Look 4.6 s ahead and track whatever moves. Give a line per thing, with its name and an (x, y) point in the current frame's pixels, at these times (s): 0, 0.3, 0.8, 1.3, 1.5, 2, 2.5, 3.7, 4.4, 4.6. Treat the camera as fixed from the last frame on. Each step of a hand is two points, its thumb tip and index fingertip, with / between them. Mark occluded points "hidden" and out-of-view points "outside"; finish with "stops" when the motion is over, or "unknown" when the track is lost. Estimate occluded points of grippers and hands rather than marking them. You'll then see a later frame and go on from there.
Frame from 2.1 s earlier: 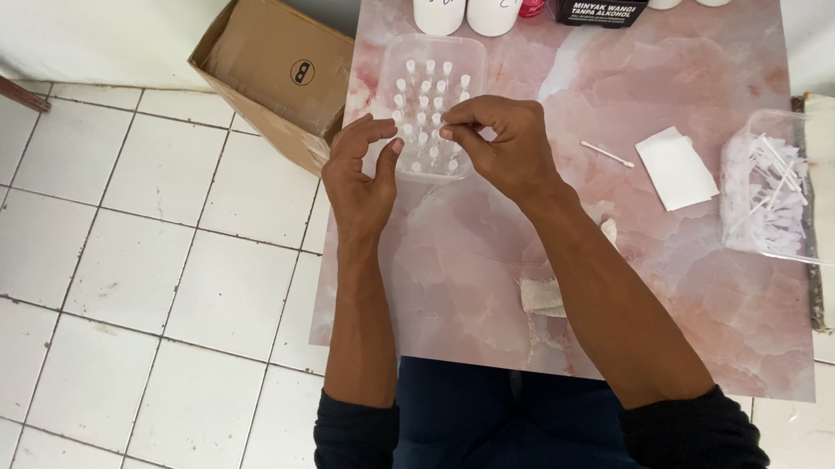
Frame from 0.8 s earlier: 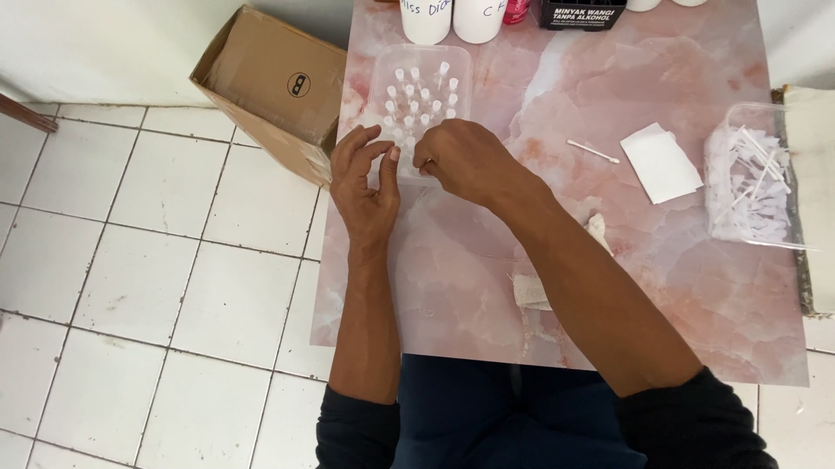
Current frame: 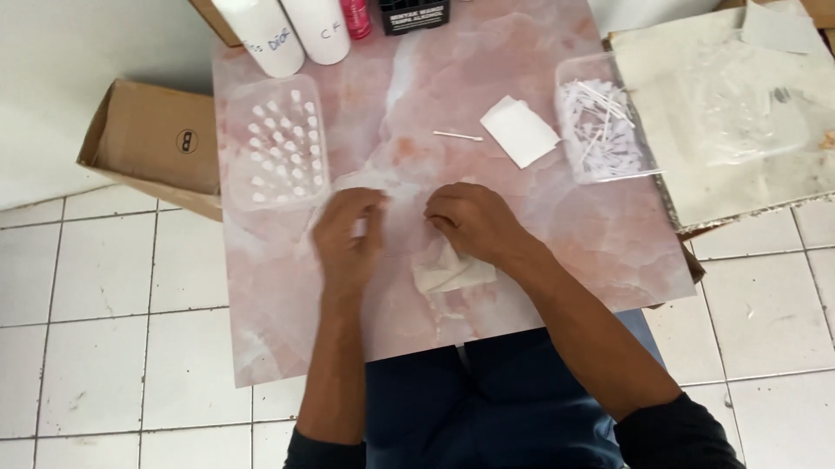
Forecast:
off-white cloth rag: (450, 264) (464, 258) (473, 257) (454, 252) stops
left hand: (379, 199)/(384, 197) (451, 191)/(459, 187) (459, 185)/(468, 180) (568, 155)/(576, 151) (595, 151)/(604, 143) (585, 141)/(592, 134) (594, 135)/(599, 113) (591, 146)/(595, 133) (659, 111)/(669, 96) (680, 110)/(691, 80)
right hand: (434, 216)/(429, 215) (456, 203)/(455, 206) (468, 195)/(464, 199) (608, 146)/(602, 138) (630, 127)/(618, 124) (601, 141)/(592, 154) (631, 98)/(612, 90) (598, 131)/(596, 126) (762, 58)/(753, 52) (746, 42)/(734, 37)

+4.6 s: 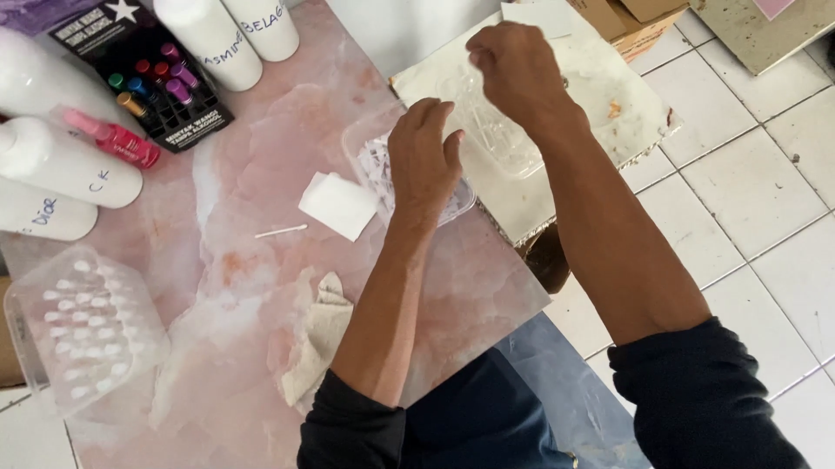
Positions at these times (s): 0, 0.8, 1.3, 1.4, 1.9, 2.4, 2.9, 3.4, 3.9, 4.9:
off-white cloth rag: (317, 339) (317, 339) (317, 339) (317, 339) (317, 339) (308, 345) (264, 294) (232, 292) (226, 285) (278, 293)
small clear glass vial: hidden hidden (355, 137) (319, 172) (241, 273) (223, 283) (208, 278) (183, 277) (173, 284) (229, 285)
white plastic applicator cap: hidden hidden (348, 157) (307, 197) (226, 303) (214, 309) (216, 297) (196, 297) (178, 297) hidden
left hand: (456, 133)/(449, 106) (460, 124)/(458, 98) (353, 156)/(349, 125) (318, 191)/(315, 167) (249, 286)/(233, 271) (239, 290)/(219, 278) (219, 288)/(204, 275) (201, 289)/(195, 276) (185, 293)/(183, 280) (235, 301)/(221, 281)
right hand: (482, 55)/(472, 53) (477, 82)/(466, 68) (379, 145)/(359, 131) (340, 175)/(318, 163) (241, 273)/(233, 259) (292, 307)/(291, 305) (227, 296)/(225, 261) (228, 310)/(223, 273) (239, 306)/(233, 300) (242, 297)/(256, 302)

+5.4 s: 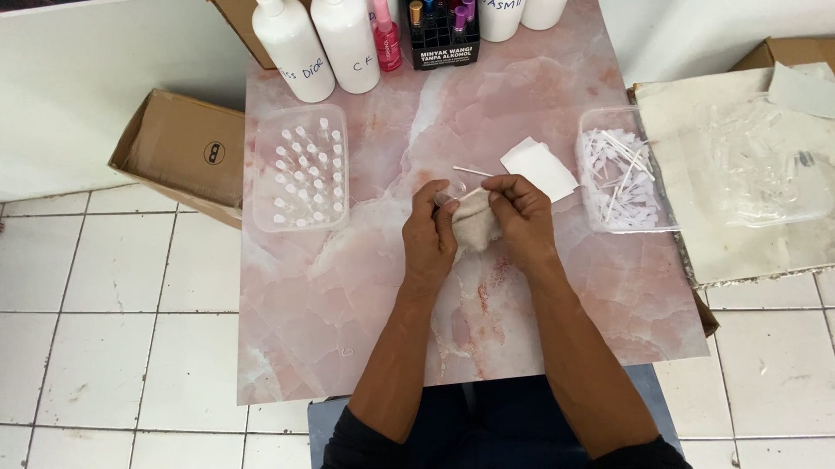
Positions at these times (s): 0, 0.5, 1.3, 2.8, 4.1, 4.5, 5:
off-white cloth rag: (474, 220) (457, 216) (463, 217) (453, 209) (455, 208) (476, 215) (432, 211)
small clear glass vial: (455, 188) (435, 182) hidden hidden hidden hidden hidden
left hand: (448, 202)/(442, 183) (425, 194)/(420, 176) (454, 206)/(462, 194) (447, 206)/(438, 188) (465, 214)/(459, 202) (471, 224)/(465, 202) (435, 208)/(419, 186)
right hand: (493, 196)/(483, 187) (467, 211)/(465, 207) (475, 202)/(458, 192) (458, 211)/(452, 196) (458, 206)/(457, 199) (477, 189)/(473, 204) (445, 214)/(440, 188)

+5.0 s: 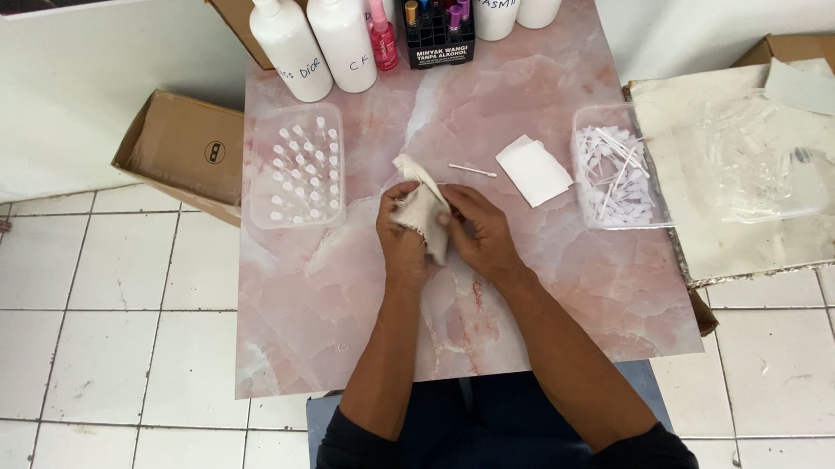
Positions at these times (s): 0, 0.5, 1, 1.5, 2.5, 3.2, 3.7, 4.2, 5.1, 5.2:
off-white cloth rag: (424, 208) (424, 209) (442, 215) (449, 213) (458, 212) (437, 201) (447, 212) (442, 212) (455, 218) (456, 216)
left hand: (430, 206)/(413, 185) (435, 199)/(419, 182) (436, 210)/(437, 190) (448, 210)/(447, 201) (455, 213)/(458, 214) (427, 207)/(435, 207) (442, 205)/(443, 200) (431, 200)/(435, 196) (448, 198)/(452, 185) (444, 197)/(448, 184)
right hand: (438, 213)/(433, 186) (446, 207)/(440, 194) (454, 205)/(448, 195) (467, 193)/(456, 194) (478, 192)/(459, 200) (442, 215)/(439, 193) (459, 203)/(443, 193) (445, 214)/(446, 188) (461, 200)/(454, 196) (463, 197)/(456, 192)

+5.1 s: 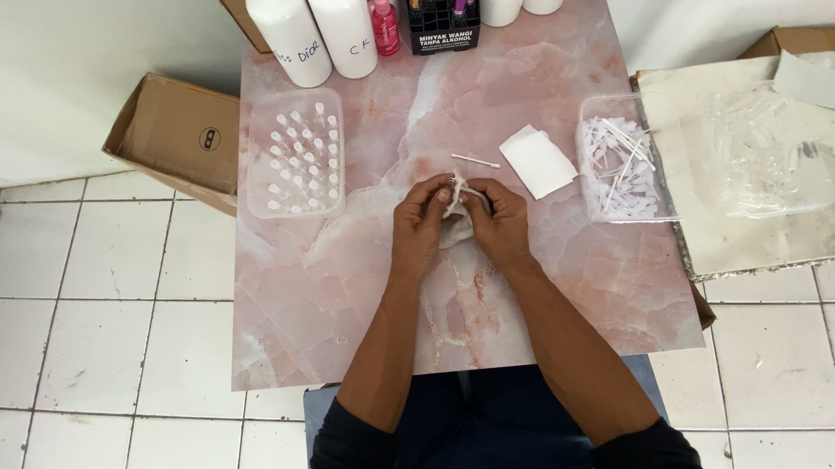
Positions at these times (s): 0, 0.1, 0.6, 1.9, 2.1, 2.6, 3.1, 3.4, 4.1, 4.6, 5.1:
left hand: (450, 189)/(454, 175) (446, 187)/(451, 174) (446, 202)/(442, 189) (466, 211)/(462, 196) (456, 211)/(456, 192) (466, 206)/(463, 190) (459, 206)/(453, 188) (465, 207)/(456, 195) (471, 201)/(461, 175) (443, 192)/(429, 169) (449, 195)/(448, 188)
right hand: (463, 190)/(456, 186) (466, 187)/(458, 182) (458, 193)/(454, 183) (469, 183)/(467, 189) (461, 193)/(459, 183) (468, 184)/(466, 183) (464, 192)/(461, 178) (468, 190)/(464, 188) (480, 183)/(484, 173) (446, 202)/(452, 180) (462, 198)/(464, 188)

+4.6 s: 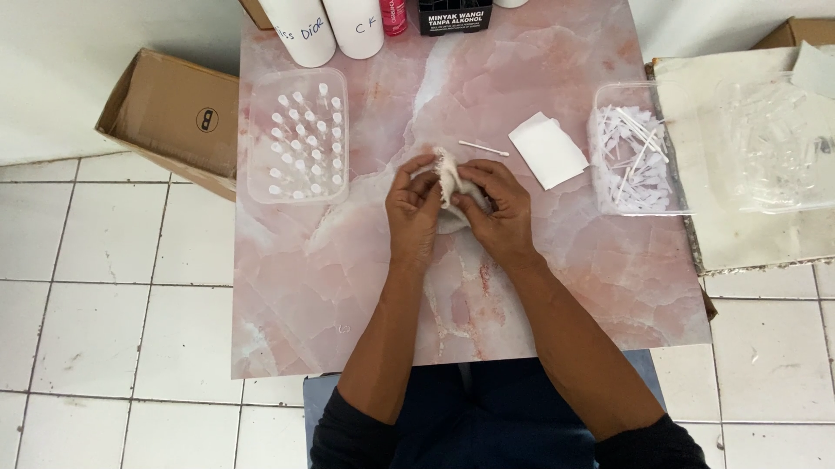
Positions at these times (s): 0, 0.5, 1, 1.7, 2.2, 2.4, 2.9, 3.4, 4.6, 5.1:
off-white cloth rag: (453, 189) (470, 202) (463, 206) (466, 226) (479, 217) (483, 212) (441, 207) (473, 203) (453, 224) (458, 217)
left hand: (447, 179)/(432, 155) (453, 182)/(452, 175) (443, 175)/(462, 202) (440, 180)/(454, 207) (473, 189)/(464, 221) (484, 194)/(469, 222) (427, 170)/(443, 198) (463, 182)/(464, 171) (427, 175)/(436, 210) (445, 183)/(449, 179)
right hand: (450, 190)/(457, 166) (466, 186)/(469, 176) (453, 193)/(453, 178) (451, 204)/(446, 186) (482, 168)/(480, 204) (488, 169)/(486, 200) (444, 200)/(442, 171) (492, 168)/(474, 171) (454, 201)/(447, 181) (460, 184)/(455, 182)

